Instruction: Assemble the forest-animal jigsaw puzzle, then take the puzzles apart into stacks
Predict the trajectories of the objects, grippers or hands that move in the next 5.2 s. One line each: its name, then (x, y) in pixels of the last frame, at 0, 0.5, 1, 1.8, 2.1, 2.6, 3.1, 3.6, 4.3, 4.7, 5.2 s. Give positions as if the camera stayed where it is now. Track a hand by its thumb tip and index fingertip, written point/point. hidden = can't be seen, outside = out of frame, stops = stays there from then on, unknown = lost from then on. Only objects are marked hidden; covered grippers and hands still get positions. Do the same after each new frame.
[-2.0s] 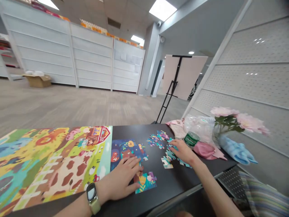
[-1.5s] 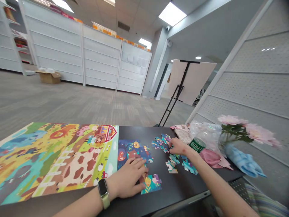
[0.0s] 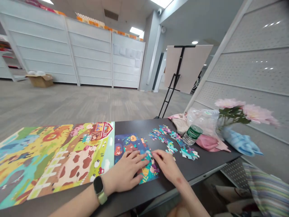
light turquoise puzzle piece: (172, 146) (172, 146) (172, 146) (172, 146) (171, 147) (172, 151) (170, 155) (157, 155) (154, 156) (157, 157) (157, 157)
left hand: (141, 177)/(151, 164) (144, 177)/(151, 167) (147, 175)/(152, 167) (150, 176)/(151, 168) (149, 177)/(152, 168) stops
right hand: (154, 154)/(151, 157) (176, 154)/(173, 154) (174, 155)/(171, 155) (184, 161)/(179, 148) (177, 160)/(170, 149) (176, 155)/(173, 152) (171, 158)/(169, 155) (164, 159)/(158, 157) (162, 164)/(151, 161) (171, 158)/(167, 149) (171, 161)/(171, 155)

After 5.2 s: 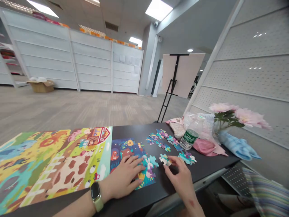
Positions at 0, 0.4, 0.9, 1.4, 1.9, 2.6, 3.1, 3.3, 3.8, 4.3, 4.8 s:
edge puzzle piece with white rabbit: (165, 160) (158, 172) (157, 172) (158, 172) (157, 172) (157, 171) (158, 172) (158, 173) (170, 165) stops
purple and teal puzzle piece: hidden hidden hidden hidden hidden hidden hidden hidden (190, 156) (202, 155) (158, 170)
left hand: (142, 181)/(147, 171) (142, 181)/(146, 171) (142, 181)/(147, 171) (142, 180)/(147, 171) (142, 181)/(147, 171) (149, 182)/(156, 172) (150, 179)/(156, 173) (150, 181)/(157, 169) (149, 181)/(155, 169) (149, 181)/(155, 169) (149, 181)/(155, 166)
right hand: (166, 165)/(167, 159) (157, 179)/(155, 176) (158, 180)/(154, 175) (158, 180)/(153, 173) (159, 179)/(153, 174) (160, 182)/(152, 173) (159, 181)/(157, 177) (159, 181)/(156, 173) (191, 160)/(191, 157) (203, 156)/(208, 155) (159, 169)/(157, 168)

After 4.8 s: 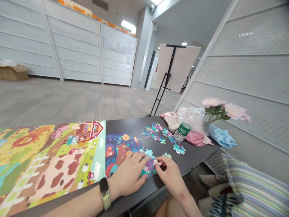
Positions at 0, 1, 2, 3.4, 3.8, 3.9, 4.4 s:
edge puzzle piece with white rabbit: (167, 156) (166, 159) (159, 164) stops
corner puzzle piece with yellow leaves: hidden hidden hidden hidden hidden (165, 127) (174, 146)
left hand: (147, 175)/(153, 160) (147, 175)/(155, 167) (147, 175)/(155, 167) (149, 177)/(151, 165) (149, 177)/(153, 167) stops
right hand: (156, 162)/(154, 161) (170, 166)/(161, 156) (163, 172)/(155, 169) (154, 122)/(155, 120) (162, 119)/(163, 119) (164, 121)/(164, 121) (171, 146)/(171, 143)

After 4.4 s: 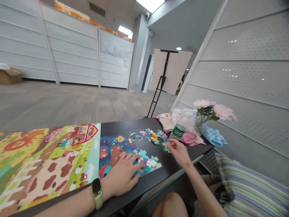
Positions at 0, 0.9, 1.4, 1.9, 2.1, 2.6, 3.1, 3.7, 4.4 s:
corner puzzle piece with yellow leaves: (167, 146) (162, 158) stops
purple puzzle piece with orange back: (154, 137) (154, 137) (154, 137) (154, 136) (154, 136) (153, 139) (156, 139) (160, 139) hidden
left hand: (140, 175)/(146, 168) (139, 176)/(146, 168) (139, 175)/(146, 167) (140, 175)/(146, 167) (140, 175)/(146, 167) (139, 175)/(146, 167) (136, 167)/(143, 168) (107, 137)/(110, 137) (82, 169)/(86, 164)
right hand: (164, 147)/(164, 144) (162, 155)/(161, 151) (163, 158)/(164, 155) (154, 141)/(153, 134) (155, 136)/(152, 134) (154, 136)/(154, 140) (159, 136)/(157, 136) (163, 137)/(161, 135) (169, 151)/(165, 150)

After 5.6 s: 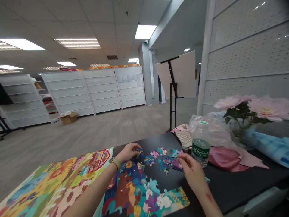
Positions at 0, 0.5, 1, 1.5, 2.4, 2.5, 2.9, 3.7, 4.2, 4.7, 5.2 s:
dark blue edge puzzle piece: (140, 154) (139, 156) (136, 152) (135, 152) (135, 152) (135, 152) (135, 152) (142, 150) (137, 153) (136, 150) (135, 149)
left hand: (138, 153)/(141, 150) (137, 153)/(138, 152) (138, 151)/(139, 150) (170, 167)/(173, 157) (160, 166)/(162, 158) (158, 158)/(159, 153) (168, 165)/(169, 158) (141, 151)/(143, 150) (136, 154)/(139, 155) (133, 158)/(138, 151) (130, 153)/(135, 148)
right hand: (179, 158)/(177, 157) (174, 162)/(173, 162) (200, 162)/(197, 161) (212, 165)/(207, 164) (185, 169)/(180, 164) (184, 170)/(180, 164) (183, 166)/(182, 161) (174, 165)/(173, 163) (172, 167)/(170, 167) stops

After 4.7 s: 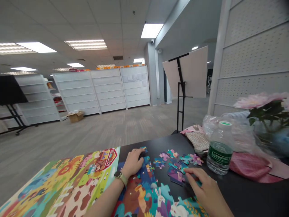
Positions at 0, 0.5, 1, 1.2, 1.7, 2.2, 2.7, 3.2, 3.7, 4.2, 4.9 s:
dark blue puzzle piece with yellow marks: (159, 163) (159, 163) (159, 163) (159, 163) (160, 162) (155, 157) (154, 159) (153, 160) hidden hidden hidden
blue and purple puzzle piece: hidden hidden hidden hidden hidden (169, 168) (169, 168) (169, 168) (170, 167) (180, 160) (164, 158)
left hand: (141, 159)/(146, 152) (137, 154)/(142, 149) (141, 150)/(142, 141) (142, 153)/(143, 145) (159, 160)/(162, 159) (155, 154)/(155, 153) (154, 157)/(154, 154) (154, 157)/(153, 157) (169, 175)/(168, 163) (176, 164)/(176, 153) (162, 162)/(161, 159)

